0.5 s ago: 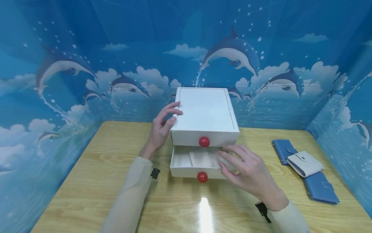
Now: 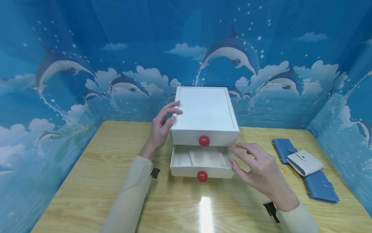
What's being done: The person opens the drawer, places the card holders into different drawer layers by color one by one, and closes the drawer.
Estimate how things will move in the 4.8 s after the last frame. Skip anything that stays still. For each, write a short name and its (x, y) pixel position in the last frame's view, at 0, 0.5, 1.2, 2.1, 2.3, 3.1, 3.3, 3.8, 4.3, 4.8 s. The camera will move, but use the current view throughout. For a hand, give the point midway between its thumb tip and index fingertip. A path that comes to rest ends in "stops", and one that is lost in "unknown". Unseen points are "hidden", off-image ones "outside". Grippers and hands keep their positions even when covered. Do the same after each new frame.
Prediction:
right hand: (231, 156) (238, 153) (250, 153) (264, 155) (266, 156) (279, 158) (284, 159) (291, 165) (295, 167) (301, 163)

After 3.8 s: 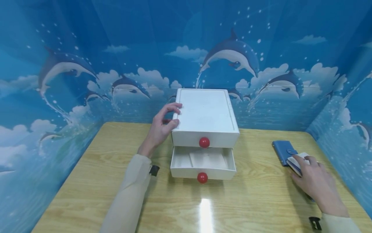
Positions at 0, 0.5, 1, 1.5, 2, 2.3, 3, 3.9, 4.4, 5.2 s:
white card holder with snap strap: (301, 162) (302, 162) (301, 160) (302, 158) (301, 156) (299, 155) (296, 154) (286, 154) (278, 154) (266, 155)
right hand: (292, 166) (296, 169) (301, 165) (306, 162) (308, 162) (308, 161) (305, 161) (296, 160) (293, 160) (287, 162)

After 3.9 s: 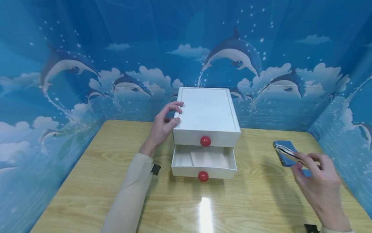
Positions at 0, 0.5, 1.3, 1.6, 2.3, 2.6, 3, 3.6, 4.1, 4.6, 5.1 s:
white card holder with snap strap: (289, 153) (284, 153) (275, 153) (272, 154) (268, 154) (266, 153) (262, 155) (257, 157) (251, 159) (241, 159) (230, 159)
right hand: (298, 160) (295, 160) (288, 162) (286, 162) (282, 162) (280, 163) (279, 165) (274, 168) (266, 169) (255, 171) (242, 174)

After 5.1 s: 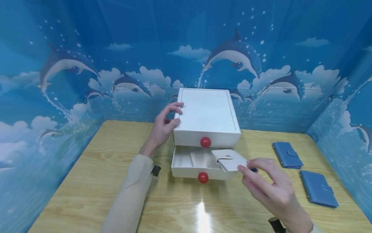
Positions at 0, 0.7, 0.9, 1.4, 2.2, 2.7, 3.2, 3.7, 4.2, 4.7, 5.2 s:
white card holder with snap strap: (231, 160) (218, 157) (216, 156) (214, 159) (215, 156) (215, 156) (215, 156) (215, 156) (215, 156) hidden hidden
white drawer with red knob: (204, 165) (204, 165) (204, 165) (204, 165) (204, 165) (204, 165) (204, 163) (204, 159) (203, 156) (204, 154) (204, 153)
right hand: (242, 175) (225, 167) (222, 165) (220, 165) (207, 187) (206, 185) (206, 181) (205, 175) (204, 172) (204, 168) (204, 166)

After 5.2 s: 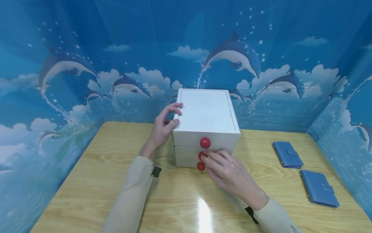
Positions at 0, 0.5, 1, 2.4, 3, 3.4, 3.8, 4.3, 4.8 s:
white drawer with red knob: (201, 164) (201, 164) (201, 164) (201, 163) (201, 166) (202, 170) stops
right hand: (204, 166) (204, 167) (208, 172) (197, 175) (197, 179) (199, 189) (202, 187) stops

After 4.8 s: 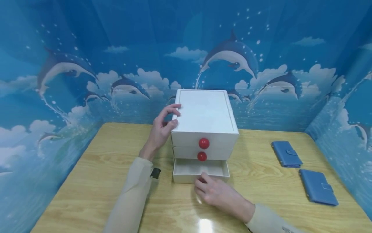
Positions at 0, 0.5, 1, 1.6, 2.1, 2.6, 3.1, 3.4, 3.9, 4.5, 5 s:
right hand: (201, 187) (202, 193) (200, 194) (200, 195) (218, 179) (227, 173) (238, 167) (243, 165) (252, 164) (263, 162) (270, 163)

